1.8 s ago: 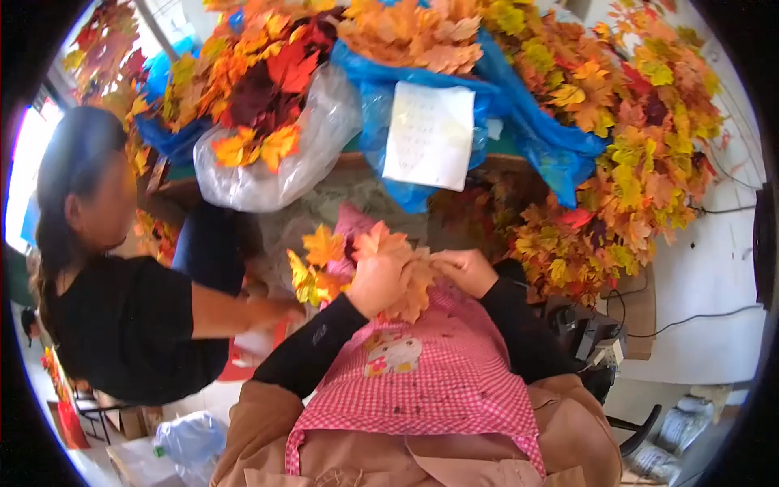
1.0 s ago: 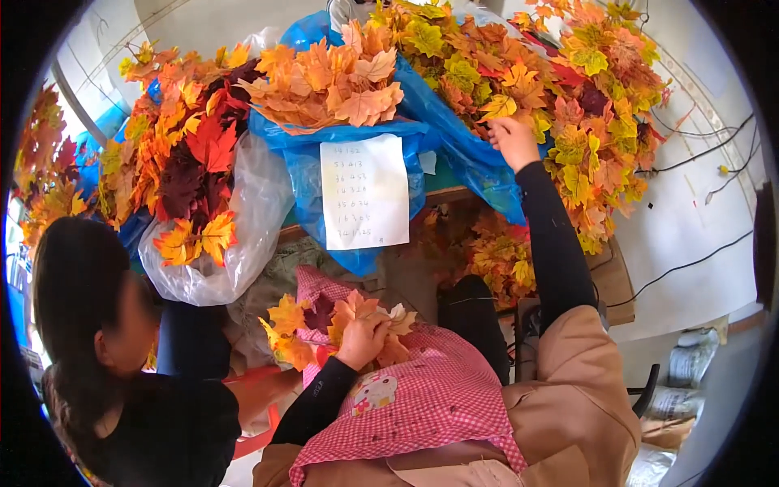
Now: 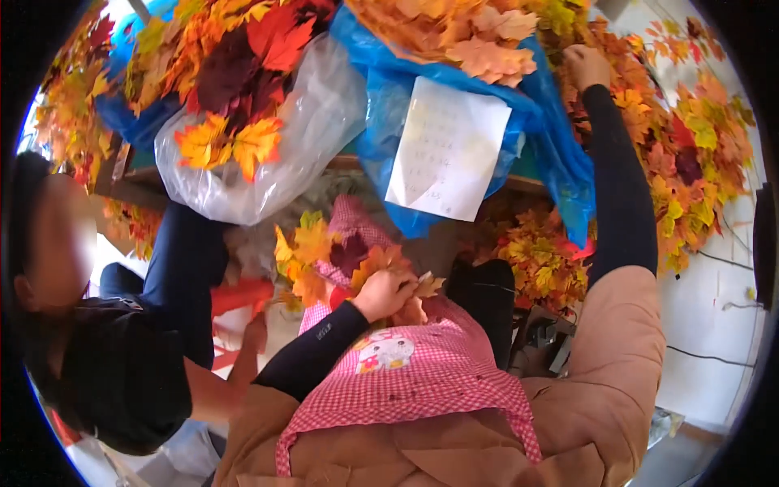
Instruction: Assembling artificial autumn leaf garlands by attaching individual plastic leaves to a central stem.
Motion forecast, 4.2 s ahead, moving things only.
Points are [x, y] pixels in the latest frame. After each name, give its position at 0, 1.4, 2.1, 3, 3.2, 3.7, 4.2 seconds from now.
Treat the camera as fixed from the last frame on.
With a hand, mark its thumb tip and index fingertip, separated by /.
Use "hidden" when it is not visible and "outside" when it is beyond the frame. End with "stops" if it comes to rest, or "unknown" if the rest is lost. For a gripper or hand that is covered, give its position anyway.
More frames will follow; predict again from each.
autumn leaf garland with brown stem: [348, 268] [357, 282] [354, 285] [348, 282] [348, 282] [361, 281] [356, 276]
yellow-green maple leaf sprig: [562, 49] [454, 293] [455, 292] [440, 301] [439, 298] [435, 292] hidden
left hand: [413, 284]/[413, 282] [428, 273]/[427, 264] [428, 274]/[427, 267] [416, 278]/[417, 273] [416, 267]/[418, 270] [413, 267]/[417, 268] [401, 289]/[402, 275]
right hand: [566, 48]/[570, 48] [452, 262]/[449, 257] [452, 261]/[447, 255] [433, 273]/[430, 270] [432, 276]/[431, 271] [476, 270]/[468, 258] [445, 283]/[440, 280]

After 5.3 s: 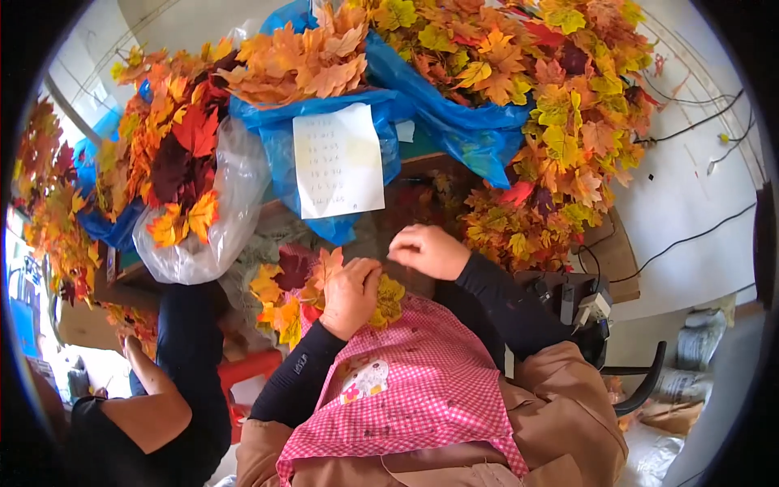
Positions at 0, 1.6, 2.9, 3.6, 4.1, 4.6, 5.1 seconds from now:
autumn leaf garland with brown stem: [323, 292] [314, 298] [316, 311] [312, 305] [313, 305] [312, 305] [319, 318]
orange-brown maple leaf sprig: hidden [499, 50] [395, 274] [381, 257] [378, 260] [379, 270] [384, 326]
left hand: [377, 272]/[378, 266] [375, 302]/[374, 300] [379, 289]/[380, 283] [359, 269]/[360, 264] [360, 267]/[362, 265] [360, 273]/[361, 270] [373, 288]/[382, 292]
right hand: [397, 249]/[398, 247] [502, 51]/[506, 48] [396, 257]/[393, 257] [376, 249]/[371, 245] [373, 251]/[368, 250] [370, 260]/[366, 257] [386, 294]/[382, 291]

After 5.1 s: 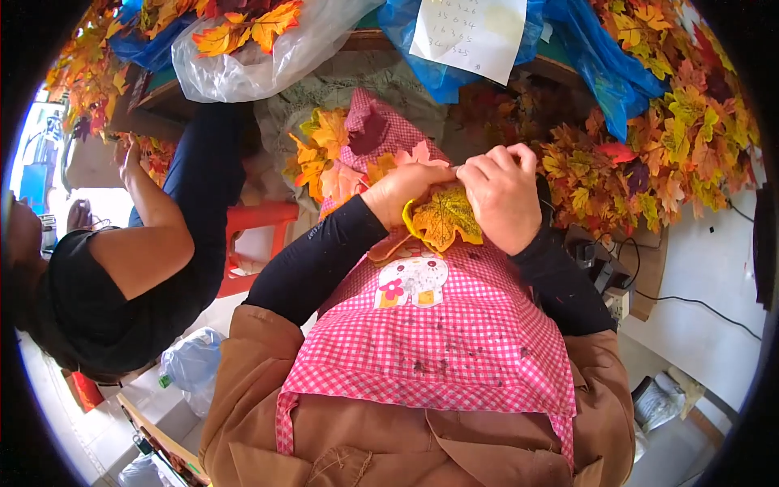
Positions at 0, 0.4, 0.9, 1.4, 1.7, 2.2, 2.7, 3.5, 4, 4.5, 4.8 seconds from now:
autumn leaf garland with brown stem: [377, 177] [386, 173] [381, 170] [364, 168] [355, 171] [361, 169] [359, 172] [362, 174] [380, 178] [386, 171] [386, 173]
orange-brown maple leaf sprig: [453, 213] [477, 194] hidden hidden hidden hidden hidden hidden hidden hidden hidden
yellow-orange maple leaf with red tips: [276, 24] [276, 24] [276, 24] [276, 24] [276, 24] [273, 33] [285, 30] [468, 210] [474, 199] [491, 177] [487, 180]
left hand: [452, 166]/[459, 175] [445, 163]/[451, 169] [451, 164]/[449, 157] [455, 173]/[454, 170] [443, 168]/[445, 168] [441, 187]/[445, 185] [439, 190]/[443, 188] [450, 200]/[447, 194] [453, 146]/[453, 140] [463, 137]/[465, 132] [463, 140]/[465, 135]
right hand: [469, 178]/[467, 172] [488, 160]/[482, 149] [474, 151]/[474, 146] [479, 172]/[470, 158] [459, 154]/[451, 144] [253, 20]/[259, 13] [262, 15]/[268, 9] [459, 174]/[455, 167] [477, 160]/[470, 150] [491, 133]/[489, 125] [488, 136]/[487, 128]

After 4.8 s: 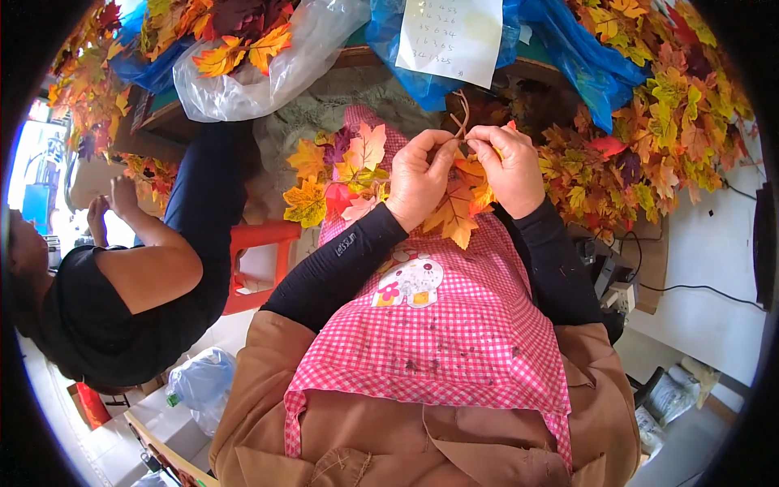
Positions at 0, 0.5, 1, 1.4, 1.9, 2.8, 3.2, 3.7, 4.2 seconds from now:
autumn leaf garland with brown stem: [382, 183] [382, 184] [384, 183] [383, 186] [380, 181] [385, 172] [382, 166] [384, 159] [403, 155]
left hand: [453, 146]/[455, 141] [455, 145]/[456, 142] [457, 147]/[457, 144] [458, 150]/[458, 147] [466, 158]/[465, 156] [391, 219]/[391, 201] [376, 191]/[374, 181] [352, 165]/[352, 150] [367, 165]/[378, 154]
right hand: [477, 140]/[475, 133] [476, 142]/[475, 137] [481, 142]/[480, 135] [476, 148]/[471, 142] [481, 157]/[474, 144] [498, 148]/[492, 139] [497, 147]/[492, 139] [502, 146]/[497, 136] [515, 145]/[499, 130]

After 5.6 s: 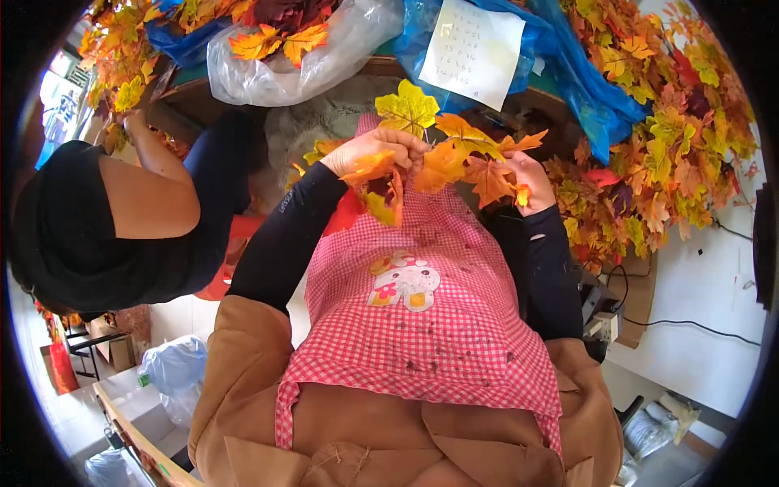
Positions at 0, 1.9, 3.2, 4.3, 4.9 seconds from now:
autumn leaf garland with brown stem: [420, 158] [407, 175] [410, 178] [420, 183] [419, 190]
left hand: [408, 161]/[427, 154] [426, 189]/[418, 179] [424, 185]/[438, 153] [433, 184]/[464, 164] [426, 158]/[446, 147]

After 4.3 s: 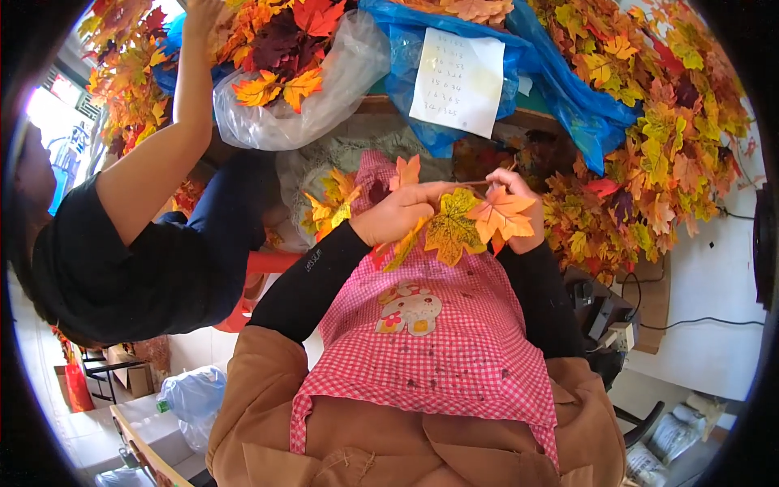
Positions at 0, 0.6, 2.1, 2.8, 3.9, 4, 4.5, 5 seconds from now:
autumn leaf garland with brown stem: [420, 213] [418, 220] [394, 223] [393, 222] [381, 223] [380, 223] [384, 214] [412, 202]
yellow maple leaf sprig: hidden hidden hidden hidden hidden hidden [596, 65] [501, 120]
left hand: [431, 213]/[460, 191] [422, 189]/[440, 176] [431, 179]/[437, 175] [442, 191]/[439, 185] [438, 218]/[438, 214] [438, 218]/[439, 214] [443, 215]/[443, 212] [485, 181]/[489, 177]
right hand: [490, 193]/[489, 178] [490, 193]/[490, 181] [471, 165]/[468, 146] [455, 187]/[456, 182] [570, 27]/[561, 15] [572, 27]/[565, 16] [599, 46]/[613, 62] [515, 182]/[511, 161]

